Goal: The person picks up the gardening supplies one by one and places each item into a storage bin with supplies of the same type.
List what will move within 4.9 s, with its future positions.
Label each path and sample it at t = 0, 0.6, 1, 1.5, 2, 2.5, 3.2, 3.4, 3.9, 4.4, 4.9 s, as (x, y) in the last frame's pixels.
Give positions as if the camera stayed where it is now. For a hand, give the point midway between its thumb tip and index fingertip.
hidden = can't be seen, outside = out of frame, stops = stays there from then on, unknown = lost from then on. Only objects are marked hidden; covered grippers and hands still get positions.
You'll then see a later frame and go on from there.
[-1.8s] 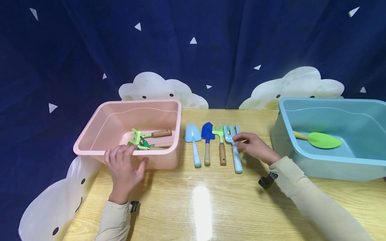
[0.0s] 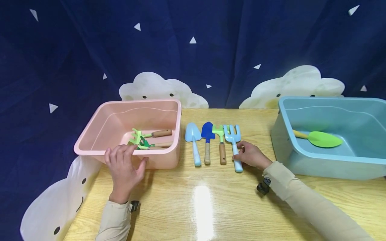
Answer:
light blue garden fork: (235, 147) (235, 146) (235, 146) (235, 147) (235, 146) (236, 145) (239, 136) (237, 135) (228, 130) (215, 125) (189, 125)
right hand: (236, 152) (236, 149) (237, 148) (237, 151) (237, 150) (239, 150) (243, 142) (241, 141) (233, 139) (220, 137) (197, 135)

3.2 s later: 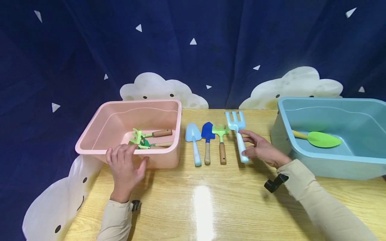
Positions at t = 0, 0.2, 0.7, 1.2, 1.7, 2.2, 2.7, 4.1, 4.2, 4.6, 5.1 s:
light blue garden fork: (239, 136) (237, 135) (228, 130) (215, 125) (189, 124) (176, 114) (168, 108) (144, 115) (145, 117) (144, 120) (153, 139)
right hand: (242, 142) (241, 141) (232, 139) (220, 136) (197, 134) (188, 124) (179, 117) (155, 119) (155, 120) (154, 123) (160, 110)

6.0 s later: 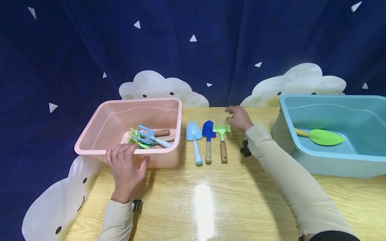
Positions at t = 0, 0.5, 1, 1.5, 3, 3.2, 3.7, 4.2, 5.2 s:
right hand: (229, 114) (235, 127) (228, 136) (223, 143) (226, 145) (227, 146) (226, 146) (226, 147) (229, 142)

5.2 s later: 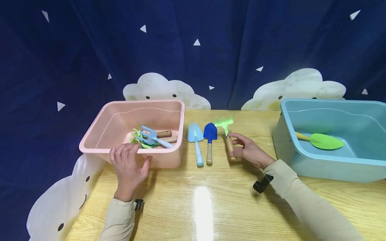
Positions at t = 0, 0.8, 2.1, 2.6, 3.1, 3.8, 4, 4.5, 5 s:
light green rake with wooden handle: (227, 137) (224, 134) (209, 134) (204, 127) (195, 123) (178, 117) (171, 115) (156, 113) (148, 117)
right hand: (231, 144) (227, 142) (216, 145) (212, 137) (204, 134) (187, 127) (180, 124) (166, 120) (159, 122)

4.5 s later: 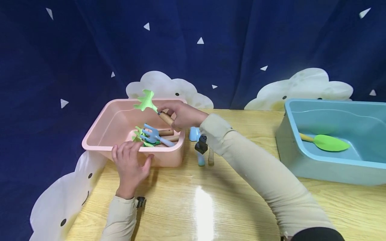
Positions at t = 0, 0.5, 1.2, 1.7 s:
light green rake with wooden handle: (158, 112) (150, 115) (148, 120) (146, 136)
right hand: (168, 119) (161, 121) (159, 118) (174, 109)

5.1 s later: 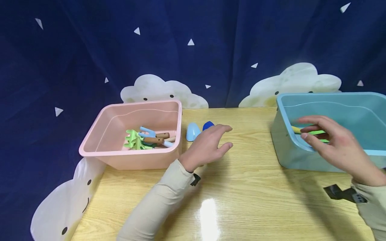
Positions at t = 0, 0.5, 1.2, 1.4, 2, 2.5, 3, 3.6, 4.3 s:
dark blue shovel with wooden handle: (208, 127) (208, 127) (208, 127) (208, 127) (208, 127) (208, 127) (208, 127) (208, 127) (214, 135)
left hand: (233, 136) (241, 137) (267, 143) (270, 146) (272, 157) (256, 155) (237, 146) (221, 142) (211, 147)
right hand: (301, 128) (343, 123) (369, 134) (366, 140) (360, 153) stops

